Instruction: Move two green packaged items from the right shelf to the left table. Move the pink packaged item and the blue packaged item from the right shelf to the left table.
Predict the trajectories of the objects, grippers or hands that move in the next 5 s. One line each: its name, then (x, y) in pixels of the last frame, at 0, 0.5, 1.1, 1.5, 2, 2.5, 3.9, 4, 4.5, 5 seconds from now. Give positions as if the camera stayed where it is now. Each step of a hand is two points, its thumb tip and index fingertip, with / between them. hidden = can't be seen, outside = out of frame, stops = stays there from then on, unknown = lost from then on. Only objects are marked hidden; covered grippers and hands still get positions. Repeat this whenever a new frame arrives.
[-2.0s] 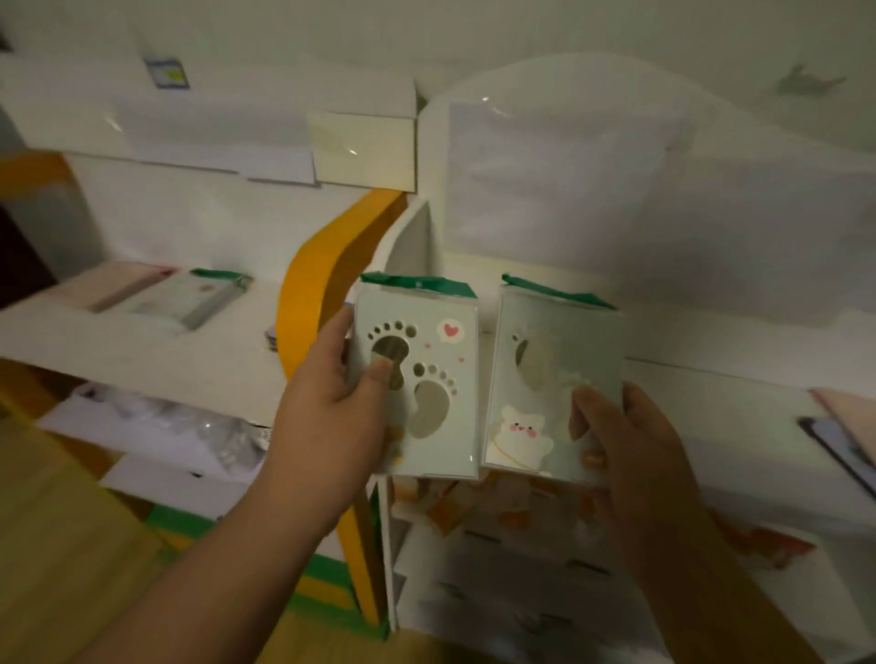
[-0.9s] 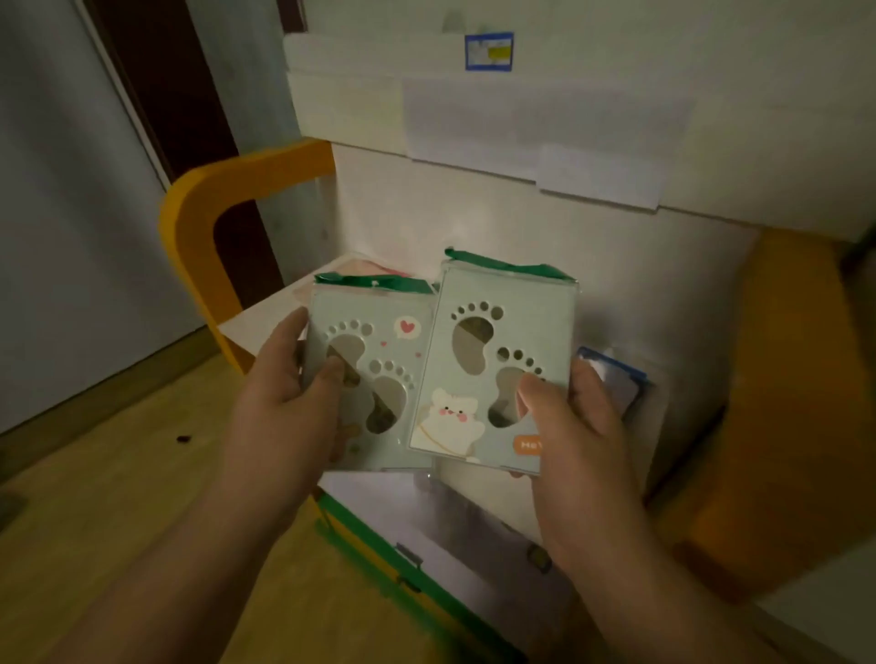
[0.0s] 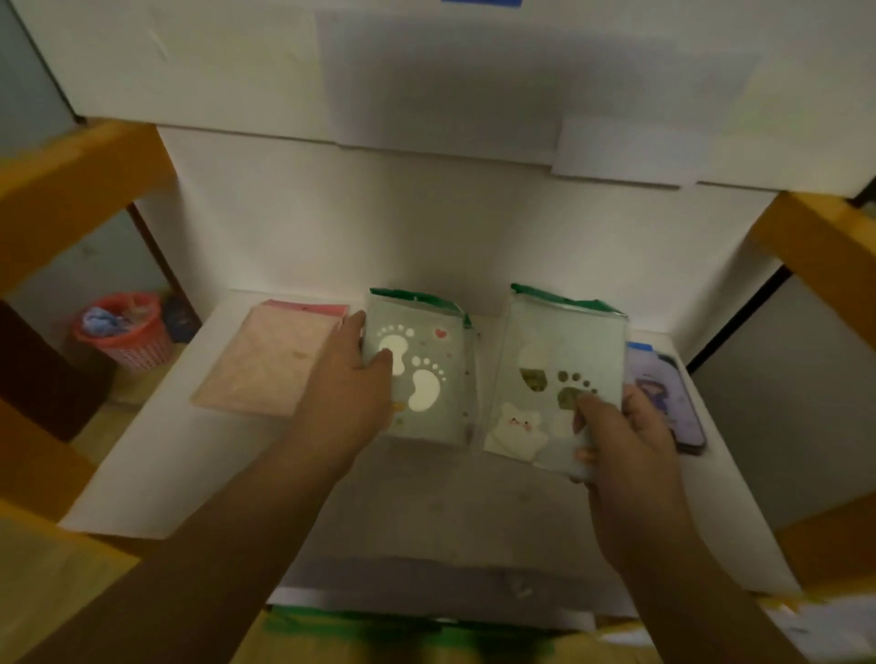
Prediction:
green footprint packet with heart: (416, 367) (432, 369) (395, 361) hidden hidden hidden hidden hidden hidden hidden
green footprint packet with bear: (557, 383) (547, 374) (444, 353) (417, 360) (441, 363) (441, 363) hidden hidden hidden hidden
left hand: (383, 347)/(392, 319) (413, 363)/(402, 354) (369, 361)/(362, 336) (350, 365)/(346, 325) (384, 356)/(383, 305) (478, 361)/(476, 301) outside outside outside outside
right hand: (579, 397)/(574, 392) (579, 391)/(573, 377) (490, 352)/(485, 349) (464, 356)/(464, 360) (457, 376)/(492, 344) (533, 413)/(548, 354) outside outside outside outside

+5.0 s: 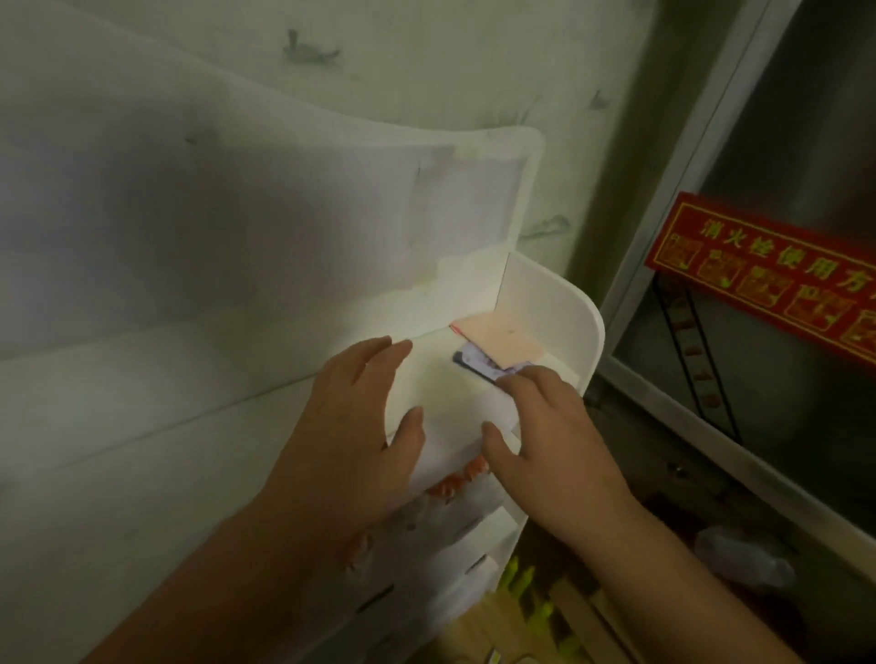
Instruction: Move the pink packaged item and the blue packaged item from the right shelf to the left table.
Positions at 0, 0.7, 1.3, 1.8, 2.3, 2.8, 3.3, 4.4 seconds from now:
pink quilted packet: (498, 337) (499, 335) (485, 342) (521, 325) (539, 326) (536, 334) (524, 329) (352, 474)
blue cartoon packet: (486, 366) (486, 366) (486, 366) (495, 367) (485, 376) (463, 376) (444, 374) outside
left hand: (425, 406)/(408, 341) (521, 350)/(502, 295) (517, 362)/(499, 313) (548, 369)/(501, 331) (545, 383)/(483, 345) (501, 374)/(469, 344) (477, 349)/(437, 335) outside
right hand: (478, 416)/(490, 368) (509, 344)/(528, 347) (490, 352)/(510, 339) (545, 355)/(555, 307) (573, 360)/(560, 298) (565, 326)/(562, 326) (555, 322)/(544, 327) (396, 546)/(382, 526)

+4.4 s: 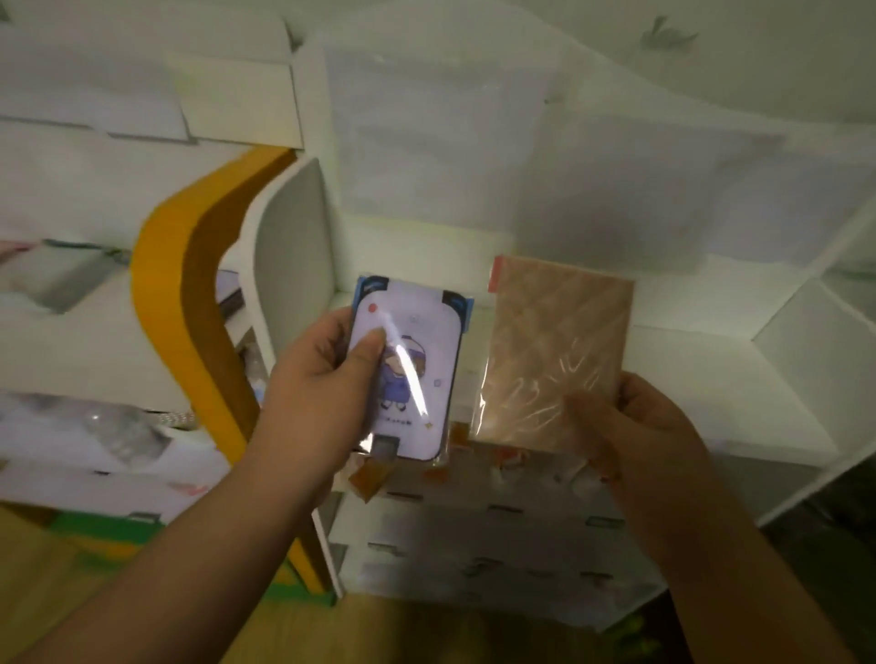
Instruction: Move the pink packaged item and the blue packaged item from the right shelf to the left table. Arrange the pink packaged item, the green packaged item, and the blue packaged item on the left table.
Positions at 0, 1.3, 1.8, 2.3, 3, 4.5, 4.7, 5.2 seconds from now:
pink quilted packet: (554, 356) outside (47, 255) (117, 248) (104, 256) outside outside outside
blue cartoon packet: (407, 370) outside outside (53, 237) (172, 283) stops
left hand: (375, 328)/(394, 315) outside outside (36, 224)/(50, 197) (170, 272)/(190, 274) outside outside outside
right hand: (572, 393)/(565, 384) outside (62, 263)/(69, 246) (115, 258)/(126, 250) (102, 266)/(112, 254) outside outside outside

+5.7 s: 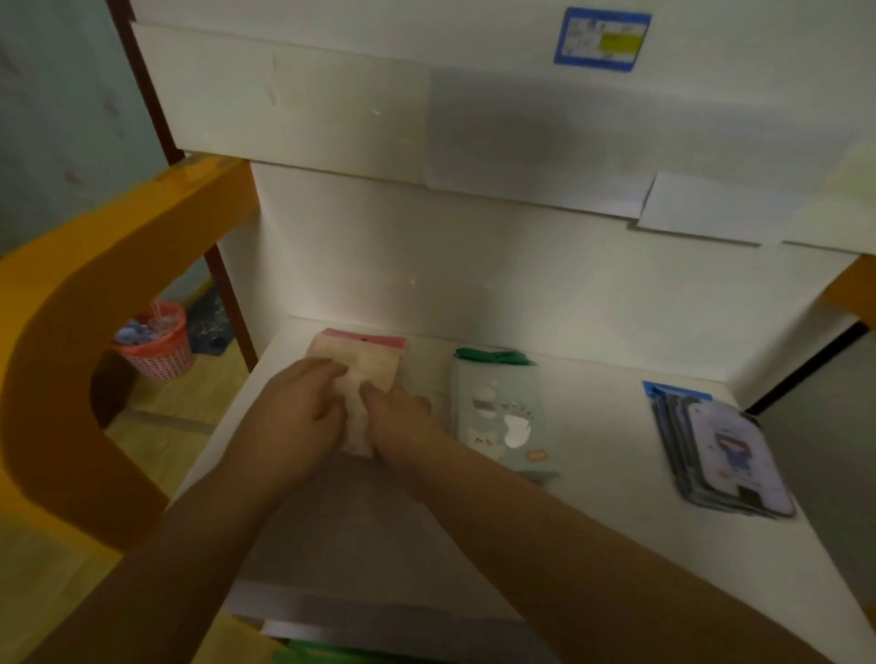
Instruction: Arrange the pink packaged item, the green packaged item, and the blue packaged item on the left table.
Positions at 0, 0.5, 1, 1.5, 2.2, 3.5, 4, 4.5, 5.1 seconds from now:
green footprint packet with bear: (500, 413) (500, 413) (500, 413) (500, 413) (500, 413) (500, 413) (513, 408) (522, 431) (557, 424)
pink quilted packet: (356, 383) (344, 400) (379, 391) (371, 392) (369, 392) (374, 370) (310, 394) stops
stack of pink packets: (359, 376) (348, 394) (380, 366) (366, 360) (366, 358) (374, 370) (313, 395) stops
stack of green footprint packets: hidden hidden hidden hidden hidden hidden (506, 411) (515, 426) (554, 395)
left hand: (327, 402)/(330, 372) (316, 363)/(308, 349) (358, 375)/(361, 353) (348, 393)/(340, 354) (356, 398)/(347, 361) (383, 371)/(350, 338) (518, 427)/(469, 407) (504, 418)/(486, 415) (528, 447)/(505, 381)
right hand: (369, 393)/(377, 398) (364, 393)/(354, 400) (384, 358)/(391, 356) (360, 391)/(405, 333) (364, 396)/(389, 349) (403, 378)/(405, 346) (526, 436)/(524, 418) (534, 448)/(542, 413) (552, 452)/(580, 402)

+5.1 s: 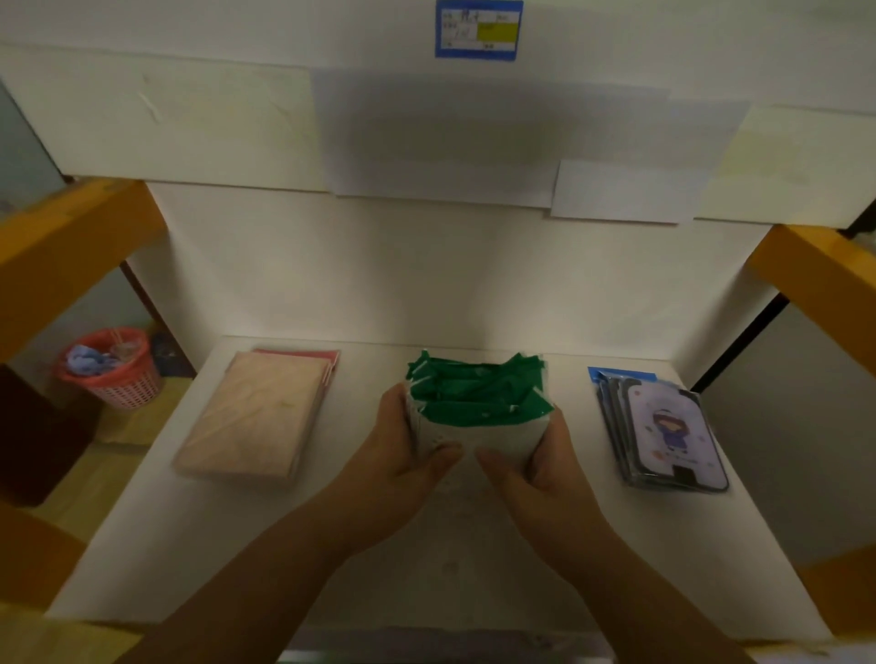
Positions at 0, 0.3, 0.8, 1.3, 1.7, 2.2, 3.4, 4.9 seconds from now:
green footprint packet with bear: (479, 424) (480, 431) (481, 439) (471, 411) (450, 415) (448, 415) (449, 422) (449, 422)
blue cartoon packet: (675, 434) (675, 434) (675, 434) (675, 434) (675, 434) (675, 434) (671, 437) (677, 466)
stack of green footprint packets: (476, 394) (479, 403) (482, 410) (472, 410) (451, 419) (448, 419) (447, 427) (447, 427)
stack of blue cartoon packets: (657, 430) (657, 430) (657, 430) (657, 430) (657, 430) (657, 430) (655, 433) (674, 438)
left hand: (455, 450)/(430, 384) (458, 462)/(432, 389) (475, 461)/(444, 386) (460, 423)/(448, 401) (444, 404)/(419, 423) (440, 408)/(391, 404) (656, 427)/(647, 432) (684, 477)/(665, 431)
right hand: (481, 452)/(509, 397) (477, 454)/(506, 397) (482, 453)/(501, 402) (477, 408)/(496, 393) (455, 392)/(472, 420) (439, 393)/(473, 425) (680, 448)/(694, 427) (700, 472)/(682, 444)

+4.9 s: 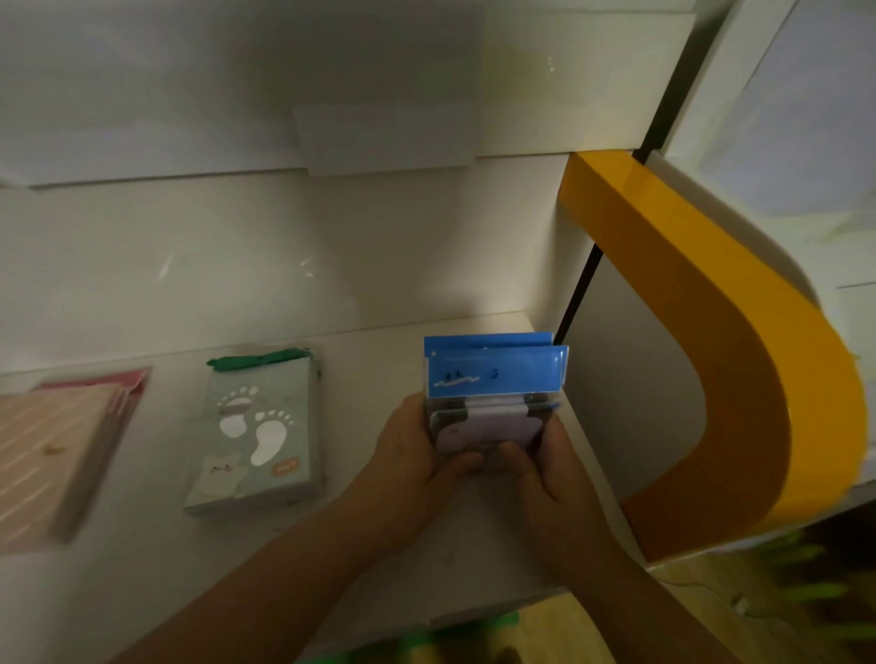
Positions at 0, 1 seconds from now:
blue cartoon packet: (490, 431) (490, 399)
left hand: (484, 446)/(474, 398) (485, 384)/(463, 414)
right hand: (504, 437)/(504, 405) (506, 385)/(520, 394)

